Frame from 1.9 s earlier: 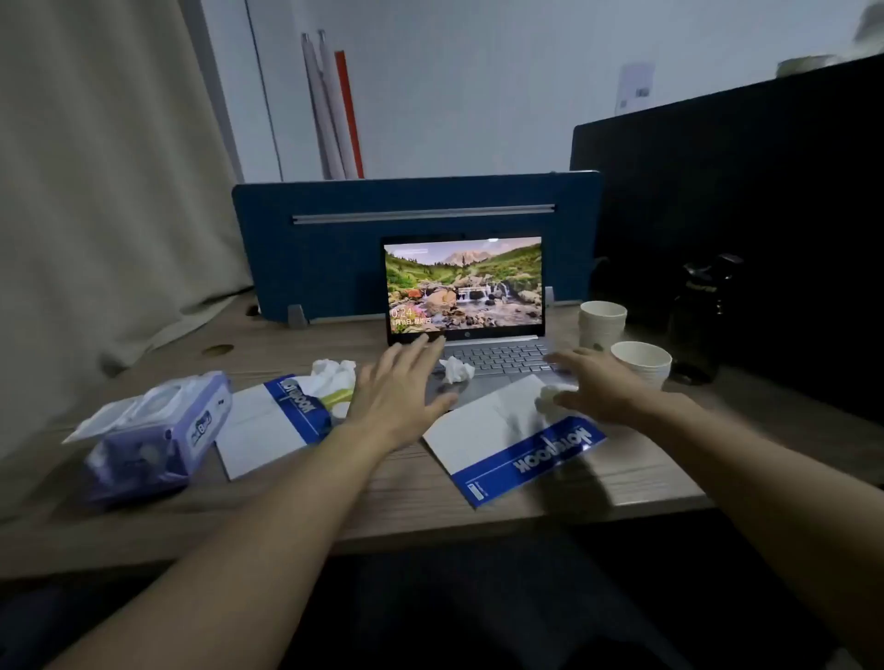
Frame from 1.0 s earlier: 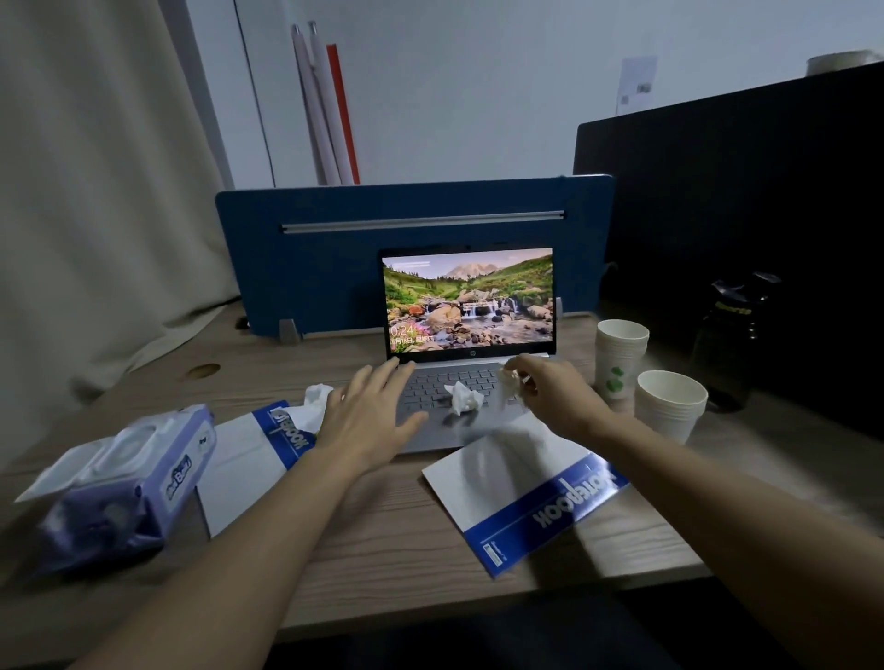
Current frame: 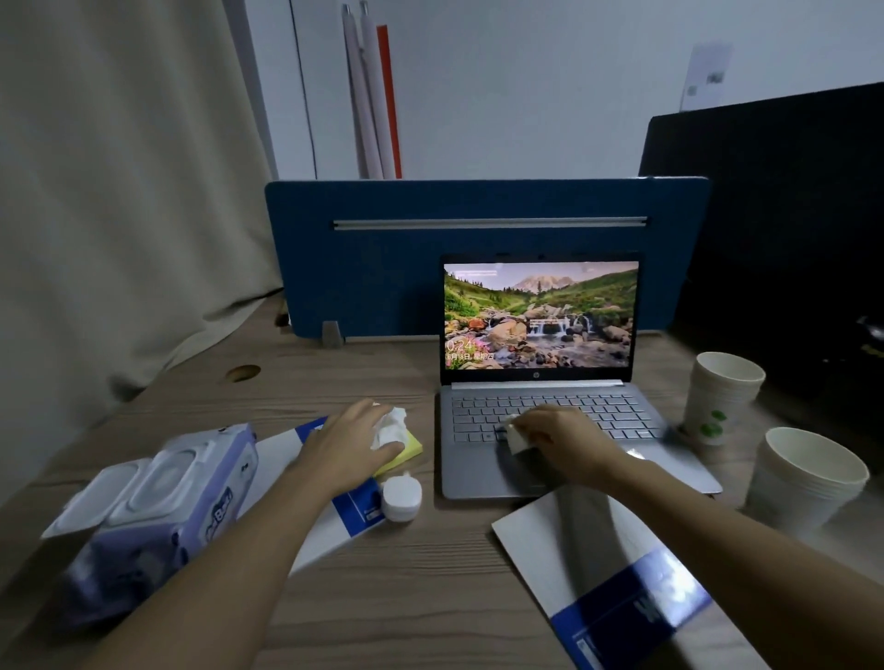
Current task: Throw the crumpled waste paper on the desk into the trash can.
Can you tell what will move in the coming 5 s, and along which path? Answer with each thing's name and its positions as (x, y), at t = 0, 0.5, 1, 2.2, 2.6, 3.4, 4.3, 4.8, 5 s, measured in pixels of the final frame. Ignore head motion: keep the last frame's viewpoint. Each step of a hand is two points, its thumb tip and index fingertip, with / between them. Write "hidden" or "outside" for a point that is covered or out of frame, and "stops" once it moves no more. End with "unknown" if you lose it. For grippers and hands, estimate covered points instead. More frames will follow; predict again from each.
crumpled white tissue: (391, 428) (398, 426) (467, 427) (871, 636) outside outside outside stops
crumpled white tissue: (518, 437) (516, 438) (508, 420) hidden hidden hidden hidden hidden hidden
left hand: (401, 443)/(388, 402) (379, 416)/(399, 402) (458, 425)/(466, 408) (832, 554)/(878, 582) outside outside outside outside outside
right hand: (533, 431)/(512, 420) (519, 452)/(517, 434) (513, 427)/(519, 416) outside/(862, 569) outside outside outside outside outside

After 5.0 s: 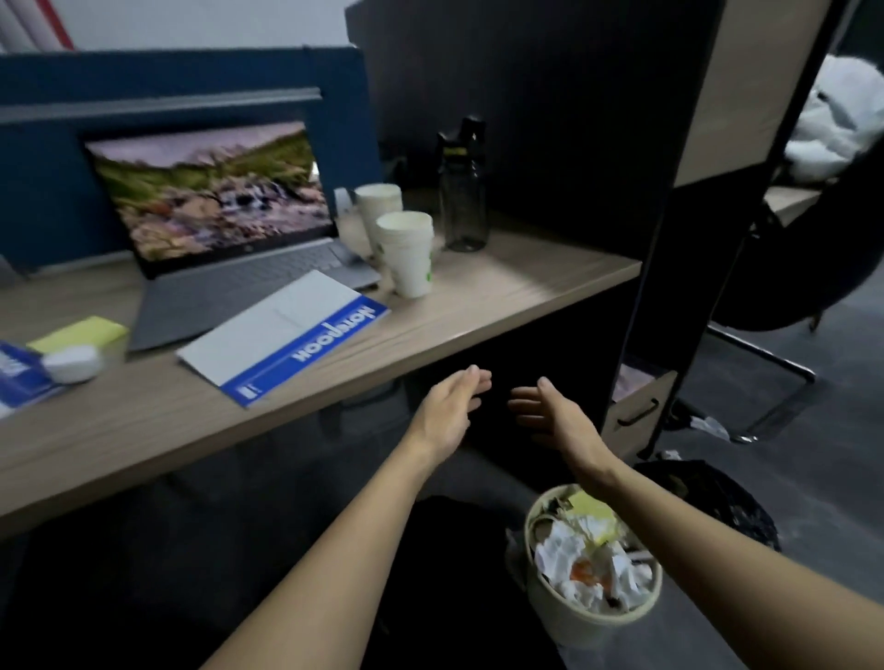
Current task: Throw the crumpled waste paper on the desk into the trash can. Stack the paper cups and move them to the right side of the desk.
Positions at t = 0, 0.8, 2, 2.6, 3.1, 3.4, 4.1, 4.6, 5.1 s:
stack of white paper cups: (407, 253) (407, 253) (365, 130) (378, 192) stops
white and blue notebook: (285, 336) (285, 336) (285, 336) (285, 336) (285, 336) (285, 336) (306, 347) (322, 372) (332, 377)
left hand: (473, 368)/(492, 373) (363, 238)/(376, 241) (316, 83)/(339, 106) (336, 151)/(356, 171) (318, 138)/(338, 163) (266, 127)/(302, 165) (241, 253)/(266, 283) (242, 276)/(266, 296) (181, 202)/(209, 239)
right hand: (541, 380)/(509, 392) (458, 238)/(446, 247) (397, 88)/(368, 95) (412, 154)/(400, 175) (412, 141)/(408, 160) (374, 118)/(356, 131) (338, 228)/(329, 269) (352, 234)/(340, 283) (302, 179)/(297, 233)

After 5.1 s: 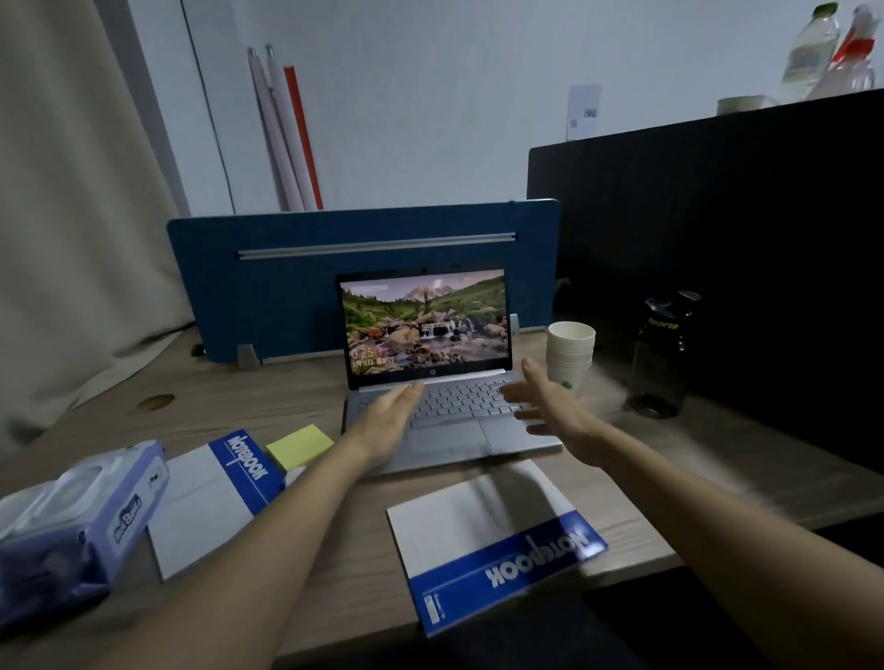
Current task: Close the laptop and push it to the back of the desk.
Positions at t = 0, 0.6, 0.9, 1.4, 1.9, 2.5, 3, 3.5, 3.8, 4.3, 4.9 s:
silver HP laptop: (432, 377) (432, 377) (432, 375) (433, 376) (450, 388) (447, 410) (444, 403) (430, 369) (425, 355) (422, 349) (435, 392)
white and blue notebook: (492, 540) (492, 540) (492, 540) (492, 540) (492, 540) (492, 540) (492, 540) (492, 540) (492, 540) (492, 540) (481, 516)
left hand: (427, 376)/(421, 383) (397, 276)/(395, 282) (404, 262)/(396, 254) (410, 291)/(402, 267) (429, 352)/(413, 349) (429, 451)/(425, 426) (424, 448)/(424, 418) (403, 409)/(408, 383) (398, 393)/(400, 372) (407, 390)/(394, 374) (436, 466)/(424, 449)
right hand: (525, 357)/(498, 389) (475, 266)/(464, 292) (450, 266)/(452, 251) (448, 288)/(452, 261) (471, 343)/(474, 335) (482, 445)/(476, 422) (475, 448)/(465, 416) (454, 406)/(447, 382) (449, 392)/(442, 369) (449, 386)/(444, 369) (491, 450)/(491, 432)

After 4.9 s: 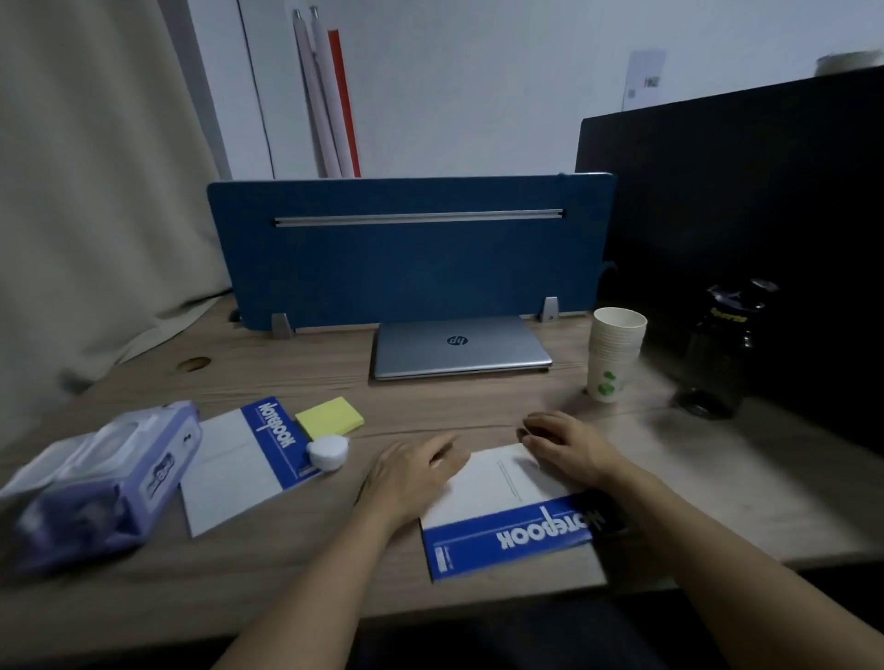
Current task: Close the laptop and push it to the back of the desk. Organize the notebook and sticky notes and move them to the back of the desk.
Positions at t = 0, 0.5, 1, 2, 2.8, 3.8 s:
white and blue notebook: (507, 504) (491, 485) (444, 403) (479, 374) (512, 377) (518, 377)
yellow sticky note pad: (329, 417) (329, 417) (329, 417) (329, 417) (310, 419) (432, 405)
white earbud charging case: (327, 452) (327, 452) (327, 452) (396, 436) hidden hidden
left hand: (464, 450)/(452, 431) (487, 530)/(451, 486) (390, 455)/(383, 443) (402, 446)/(392, 417) (398, 427)/(385, 393) (447, 426)/(432, 393)
right hand: (522, 437)/(523, 419) (537, 498)/(551, 443) (465, 458)/(468, 443) (505, 390)/(504, 385) (540, 393)/(537, 391) (550, 392)/(546, 390)

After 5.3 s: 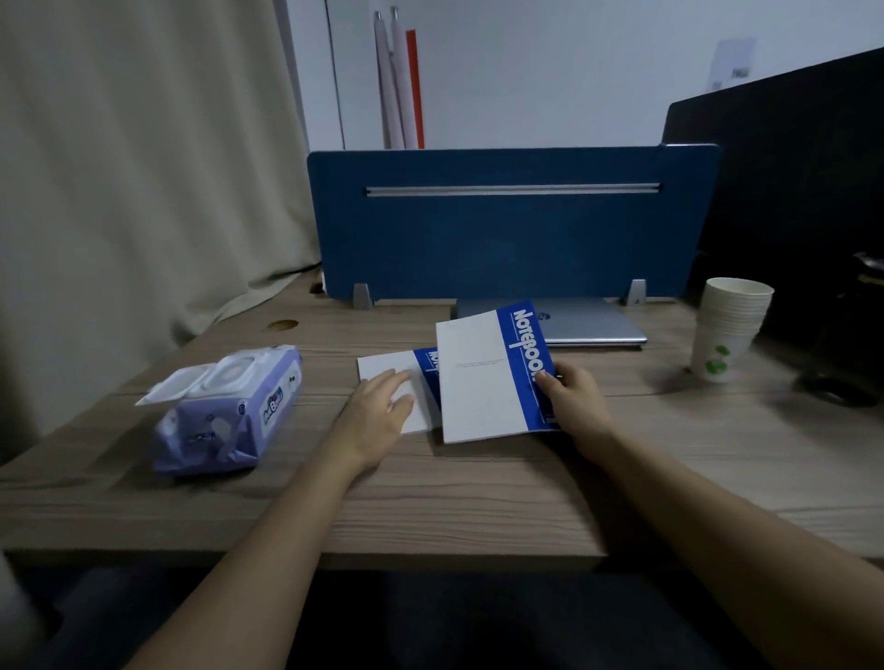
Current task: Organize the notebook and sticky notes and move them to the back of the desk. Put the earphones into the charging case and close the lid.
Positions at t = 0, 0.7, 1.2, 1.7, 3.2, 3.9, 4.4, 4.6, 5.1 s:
white and blue notebook: (495, 374) (426, 383) (421, 387) (416, 374) (420, 330) stops
white and blue notebook: (402, 383) (366, 366) (366, 367) (364, 367) hidden hidden hidden hidden hidden
left hand: (406, 393)/(409, 368) (431, 409)/(393, 369) (424, 423)/(386, 379) (395, 406)/(369, 385) (382, 352)/(385, 346) (383, 345)/(383, 328) (453, 393)/(452, 366) (479, 400)/(479, 373) (527, 372)/(527, 346)
right hand: (535, 369)/(531, 370) (476, 365)/(465, 360) (457, 422)/(468, 378) (464, 394)/(461, 383) (451, 346)/(452, 344) (447, 347)/(450, 335) (511, 382)/(515, 379) (563, 389)/(572, 380) (569, 386)/(566, 354)

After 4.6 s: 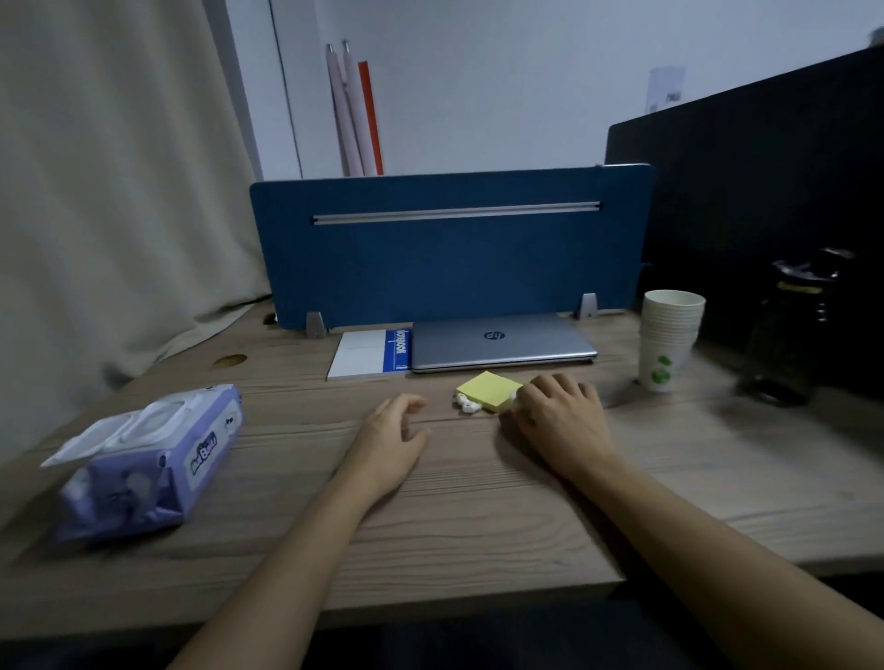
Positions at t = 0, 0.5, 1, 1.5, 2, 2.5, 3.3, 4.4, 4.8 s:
white earbud charging case: (526, 401) (518, 396) (504, 381) (503, 381) (511, 384) (515, 381) (537, 399) stops
white earbud: (461, 401) (461, 401) (461, 401) (461, 401) (461, 401) (461, 401) (461, 401) (509, 388) (522, 391)
left hand: (427, 429)/(427, 400) (477, 395)/(476, 368) (511, 397)/(498, 365) (514, 397)/(502, 372) (520, 397)/(507, 371) (521, 396)/(508, 372) (458, 401)/(461, 381) (510, 389)/(515, 381) (524, 395)/(529, 384)
right hand: (512, 411)/(522, 401) (519, 407)/(515, 374) (510, 386)/(515, 381) (511, 379)/(521, 386) (531, 370)/(520, 375) (528, 365)/(520, 377) (550, 356)/(542, 361) (568, 353)/(562, 357) (563, 355)/(557, 359)

